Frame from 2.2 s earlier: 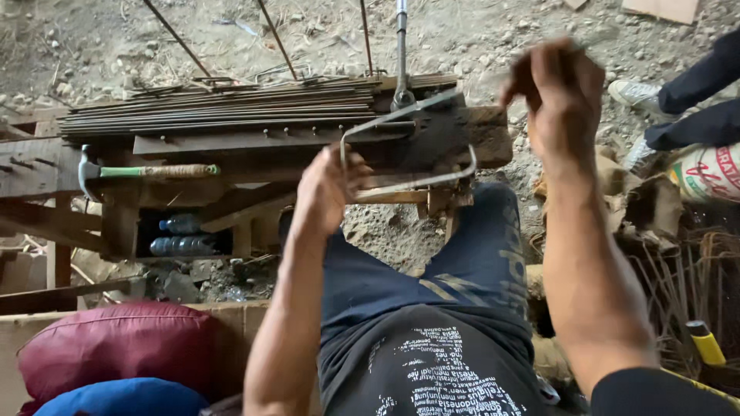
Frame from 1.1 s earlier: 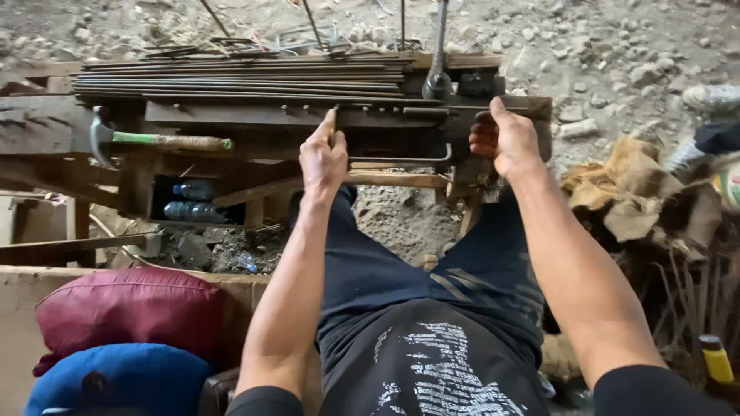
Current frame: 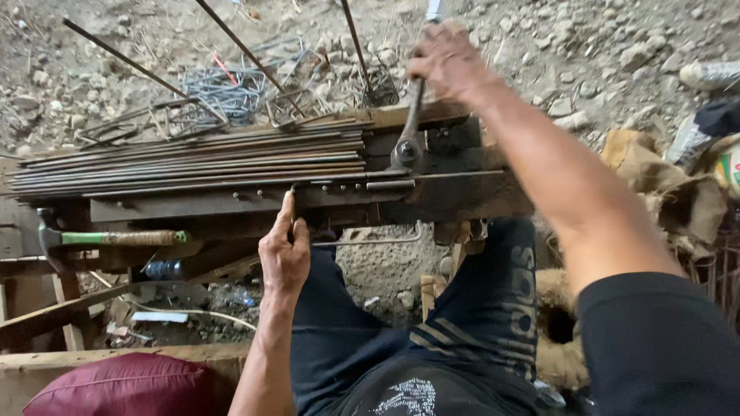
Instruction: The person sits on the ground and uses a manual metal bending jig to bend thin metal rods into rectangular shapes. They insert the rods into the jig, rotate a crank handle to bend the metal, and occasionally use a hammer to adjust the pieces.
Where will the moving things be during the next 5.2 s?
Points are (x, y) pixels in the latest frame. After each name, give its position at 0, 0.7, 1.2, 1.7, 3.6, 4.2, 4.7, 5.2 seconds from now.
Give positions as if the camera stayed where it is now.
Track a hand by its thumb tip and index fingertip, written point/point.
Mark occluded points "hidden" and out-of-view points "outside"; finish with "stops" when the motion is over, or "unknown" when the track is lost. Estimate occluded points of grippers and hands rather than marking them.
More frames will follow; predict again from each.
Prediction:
bent rectangular metal rod: (370, 208) (369, 207) (367, 211) (364, 216) (353, 209) (321, 161) (392, 263) (379, 277)
long metal bending lever: (421, 69) (544, 83) (567, 92) (628, 209) (602, 205) (596, 198) (652, 276) (652, 276)
left hand: (302, 223)/(288, 195) (320, 220)/(301, 194) (420, 245)/(415, 241) (413, 246)/(413, 244) (345, 254)/(332, 196) (274, 167)/(296, 163) (381, 301)/(390, 279) (419, 360)/(410, 315)
right hand: (416, 85)/(420, 82) (584, 69)/(565, 53) (584, 86)/(597, 90) (623, 202)/(631, 217) (601, 215)/(620, 207) (606, 205)/(625, 221) (445, 275)/(447, 174) (436, 296)/(414, 204)

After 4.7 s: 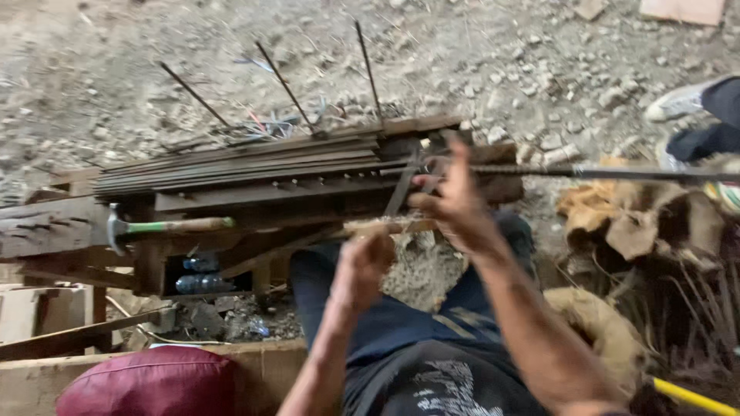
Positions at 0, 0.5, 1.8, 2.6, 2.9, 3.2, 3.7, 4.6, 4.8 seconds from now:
bent rectangular metal rod: (399, 202) (389, 222) (398, 221) stops
long metal bending lever: (584, 172) (584, 172) (397, 85) (507, 99) (515, 110) (517, 102) (527, 96) (554, 141) (561, 175)
left hand: (391, 245)/(398, 225) (426, 303)/(416, 266) (436, 266)/(423, 226) (433, 268)/(422, 223) (439, 252)/(414, 207) (426, 214)/(395, 173) (426, 220)/(416, 175) (429, 207)/(418, 173) (422, 211)/(417, 171)
right hand: (435, 177)/(438, 137) (433, 215)/(414, 157) (396, 104)/(385, 97) (530, 109)/(533, 105) (531, 107)/(519, 93) (528, 100)/(517, 93) (523, 109)/(524, 104) (545, 151)/(561, 157) (551, 181)/(562, 190)

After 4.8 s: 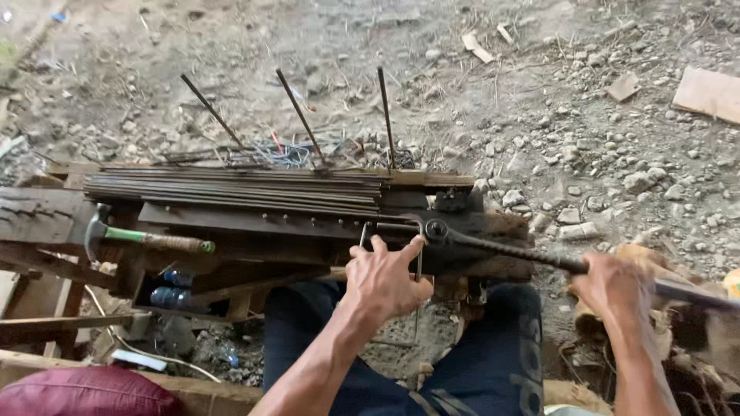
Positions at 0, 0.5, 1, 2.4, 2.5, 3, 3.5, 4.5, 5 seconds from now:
bent rectangular metal rod: (390, 283) (390, 281) (392, 280) (359, 256) (384, 272) (431, 345) (434, 344) (431, 233) (423, 207)
long metal bending lever: (584, 269) (579, 321) (598, 346) (435, 116) stops
left hand: (418, 284)/(422, 235) (426, 290)/(423, 233) (430, 290)/(419, 239) (267, 215)/(257, 210) (294, 256)/(290, 251) (371, 359)/(387, 368) (422, 373)/(430, 369) (385, 220)/(390, 207) (369, 198)/(371, 193)
right hand: (571, 269)/(583, 282) (549, 314)/(573, 327) (547, 327)/(577, 342) (404, 236)/(392, 211) (409, 241)/(390, 222) (435, 284)/(422, 279) (399, 319)/(381, 312) (470, 231)/(458, 226) (445, 193)/(438, 189)

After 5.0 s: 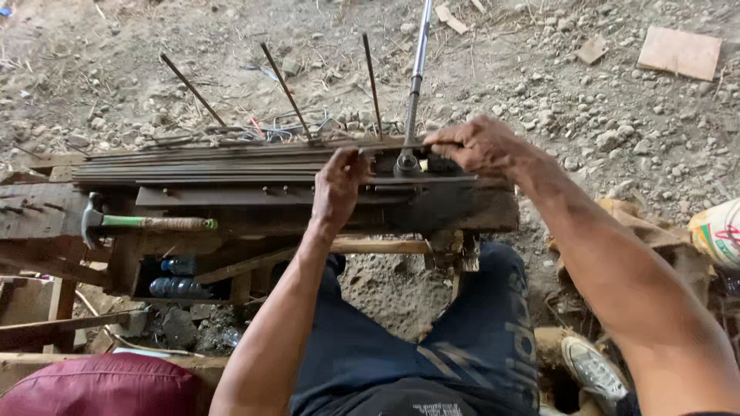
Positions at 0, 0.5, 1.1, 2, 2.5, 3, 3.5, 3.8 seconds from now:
bent rectangular metal rod: (416, 163) (416, 165) (420, 176) (350, 256) (314, 82) (295, 99) (316, 135) (313, 132)
left hand: (365, 158)/(366, 154) (362, 158)/(370, 154) (372, 179)/(379, 168) (273, 248)/(292, 245) (301, 283)/(302, 277) (296, 278)/(299, 275) (303, 277)/(306, 271) (305, 277)/(308, 271)
right hand: (437, 148)/(429, 145) (448, 155)/(455, 167) (468, 171)/(469, 178) (409, 223)/(403, 234) (382, 85)/(376, 95) (334, 91)/(332, 95) (338, 129)/(343, 133) (328, 120)/(337, 132)

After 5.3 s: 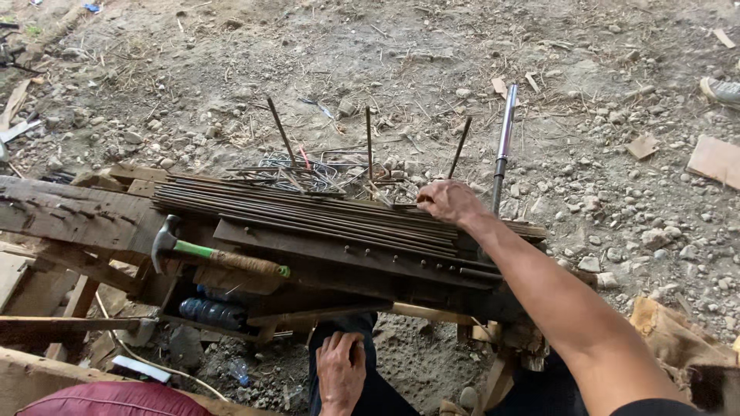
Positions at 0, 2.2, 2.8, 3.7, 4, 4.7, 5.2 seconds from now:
green-handled claw hammer: (213, 254) (213, 254) (213, 254) (213, 254) (213, 254) (209, 289) (623, 393)
straight thin metal rod: hidden hidden (340, 216) (402, 347) (470, 341) (469, 341) (492, 353)
left hand: (362, 344)/(364, 337) (349, 224)/(348, 220) (352, 216)/(349, 218) (358, 355)/(352, 365) (384, 398)/(392, 392) outside (461, 400)/(468, 402)
right hand: (419, 208)/(418, 199) outside (491, 280)/(488, 264) (526, 328)/(522, 301) (307, 309)/(296, 283) (289, 334)/(284, 327) outside

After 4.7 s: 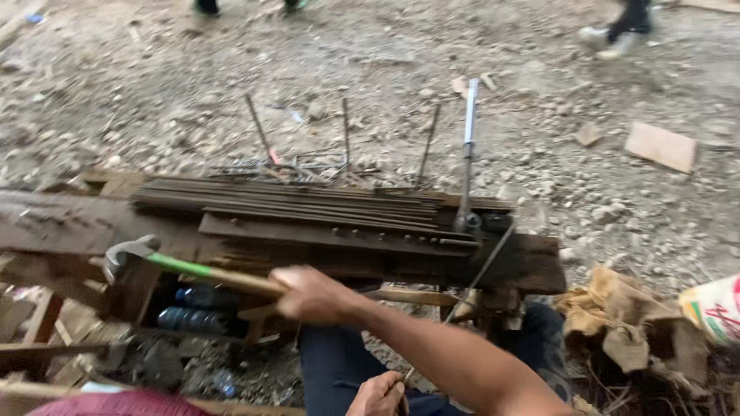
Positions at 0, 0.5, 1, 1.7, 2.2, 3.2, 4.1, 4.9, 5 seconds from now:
green-handled claw hammer: (208, 273) (591, 328) outside (687, 328) (653, 326) (619, 304) (558, 306) (625, 287) (603, 290)
straight thin metal rod: (457, 306) (479, 312) (498, 280) (521, 250) (518, 254) (471, 306) (458, 327) (443, 324) (444, 324)
left hand: (401, 383)/(408, 397) (456, 358)/(461, 359) (457, 353)/(461, 354) (476, 312)/(480, 315) (475, 308)/(480, 313) (402, 408)/outside (411, 403)/(413, 404) (387, 413)/(384, 404) (386, 413)/(383, 403)
right hand: (293, 307)/(288, 301) (582, 350)/(574, 359) outside/(734, 346) (668, 341)/(614, 334) (629, 344)/(597, 339) (623, 321)/(599, 339) (582, 329)/(569, 347) (621, 312)/(602, 330) (609, 307)/(595, 329)

